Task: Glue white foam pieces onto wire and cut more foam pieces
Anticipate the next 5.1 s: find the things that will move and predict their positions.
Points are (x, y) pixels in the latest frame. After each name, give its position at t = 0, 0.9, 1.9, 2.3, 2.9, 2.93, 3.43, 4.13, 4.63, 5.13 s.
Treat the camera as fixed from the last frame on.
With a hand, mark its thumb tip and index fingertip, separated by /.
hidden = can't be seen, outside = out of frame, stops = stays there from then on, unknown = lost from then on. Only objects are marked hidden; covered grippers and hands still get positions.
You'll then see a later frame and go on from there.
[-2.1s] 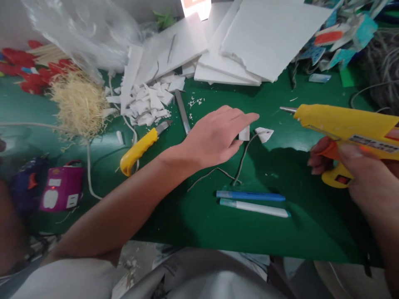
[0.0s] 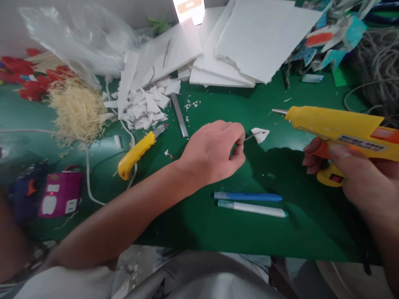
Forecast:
yellow hot glue gun: (340, 133) (339, 133) (345, 132) (348, 132) (333, 139) (330, 139) (311, 145) (298, 152) (298, 150) (302, 154)
triangular white foam piece on a wire: (259, 135) (258, 137) (255, 137) (251, 138) stops
square white foam piece: (242, 137) (242, 137) (242, 137) (242, 137) (242, 137) (242, 137) (237, 136) (234, 133) (237, 140) (236, 140)
left hand: (233, 146)/(236, 148) (236, 139)/(237, 141) (223, 137)/(219, 138) (220, 147)/(210, 144) (231, 140)/(230, 126) (234, 143)/(231, 126) (234, 140)/(235, 129) (224, 137)/(234, 125) (231, 140)/(245, 125) (230, 146)/(227, 139)
right hand: (321, 145)/(315, 145) (324, 146)/(316, 147) (326, 143)/(314, 145) (327, 145)/(318, 147) (318, 145)/(311, 145) (316, 145)/(311, 145) (295, 156)/(292, 158) (280, 167)/(282, 164) (282, 165)/(284, 166) (293, 169)/(288, 165)

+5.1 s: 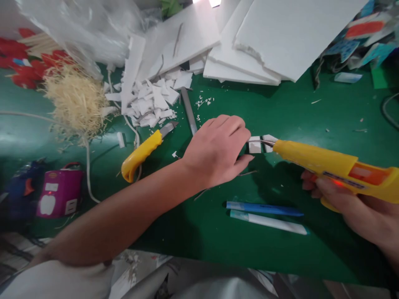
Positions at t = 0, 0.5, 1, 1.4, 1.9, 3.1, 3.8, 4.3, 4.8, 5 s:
yellow hot glue gun: (329, 165) (335, 163) (345, 159) (355, 160) (352, 160) (324, 162) (321, 162) (323, 163) stops
left hand: (246, 151)/(243, 143) (249, 150)/(250, 133) (257, 151)/(254, 130) (264, 151)/(260, 135) (260, 147)/(262, 126) (237, 136)/(238, 140) (237, 130)/(242, 138) (238, 132)/(244, 140) (245, 135)/(247, 140) (245, 136)/(246, 140)
right hand: (317, 181)/(310, 175) (321, 181)/(314, 176) (325, 174)/(318, 172) (336, 171)/(327, 172) (335, 175)/(325, 173) (308, 176)/(303, 179) (299, 179)/(303, 178) unknown

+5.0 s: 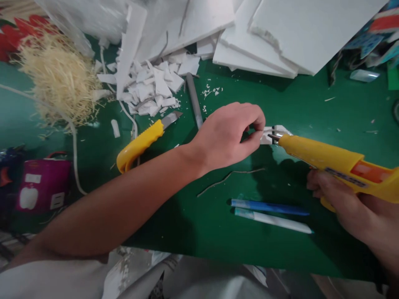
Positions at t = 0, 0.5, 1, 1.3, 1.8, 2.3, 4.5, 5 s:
right hand: (318, 180)/(316, 185) (317, 177)/(314, 178) (317, 177)/(314, 178) (313, 176)/(314, 179) (315, 175)/(313, 178) (315, 176)/(315, 177) (320, 175)/(315, 175) (320, 173)/(317, 174)

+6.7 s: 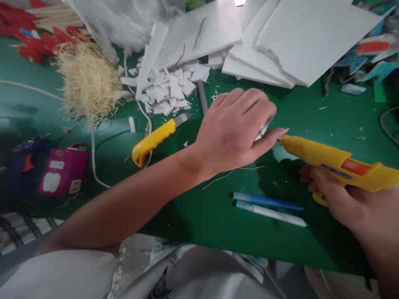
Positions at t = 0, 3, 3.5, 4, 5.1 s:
yellow hot glue gun: (330, 162) outside outside outside outside
triangular white foam piece on a wire: hidden (277, 123) (277, 123) hidden (291, 136)
square white foam piece: (262, 131) (263, 140) stops
left hand: (285, 129)/(270, 123) (234, 113)/(249, 103) (246, 122)/(262, 100) (271, 123)/(286, 102) (267, 129)/(268, 134)
right hand: (306, 168)/(309, 169) outside unknown

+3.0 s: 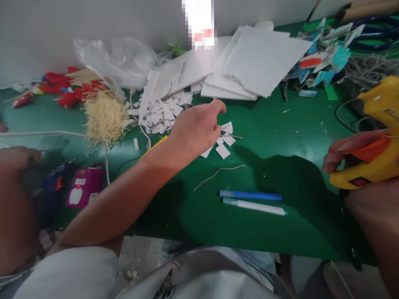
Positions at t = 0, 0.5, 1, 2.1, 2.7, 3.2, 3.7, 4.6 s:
yellow hot glue gun: (379, 129) (381, 129) (383, 130) (352, 135) (354, 134) (344, 131) (330, 124) hidden
triangular white foam piece on a wire: (228, 128) (228, 128) hidden (245, 137) stops
left hand: (211, 125)/(222, 116) (223, 130)/(233, 112) (241, 129)/(248, 112) (231, 134)/(235, 137) (240, 142)/(239, 148) (228, 131)/(236, 118) (222, 133)/(230, 131) (352, 115)/(317, 136)

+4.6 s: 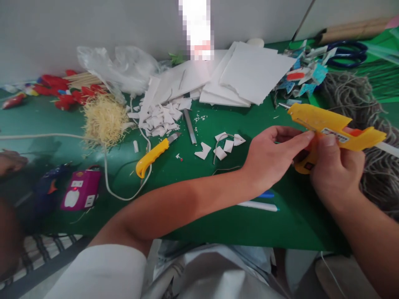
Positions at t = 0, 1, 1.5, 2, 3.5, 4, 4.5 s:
yellow hot glue gun: hidden (329, 129) (332, 125) (323, 129) hidden (304, 127) (302, 128)
left hand: (327, 122)/(301, 139) (314, 131)/(309, 139) (297, 128)/(290, 138) (311, 128)/(290, 140) (378, 186)/(353, 209) (256, 187)/(260, 193) (237, 170)/(245, 176)

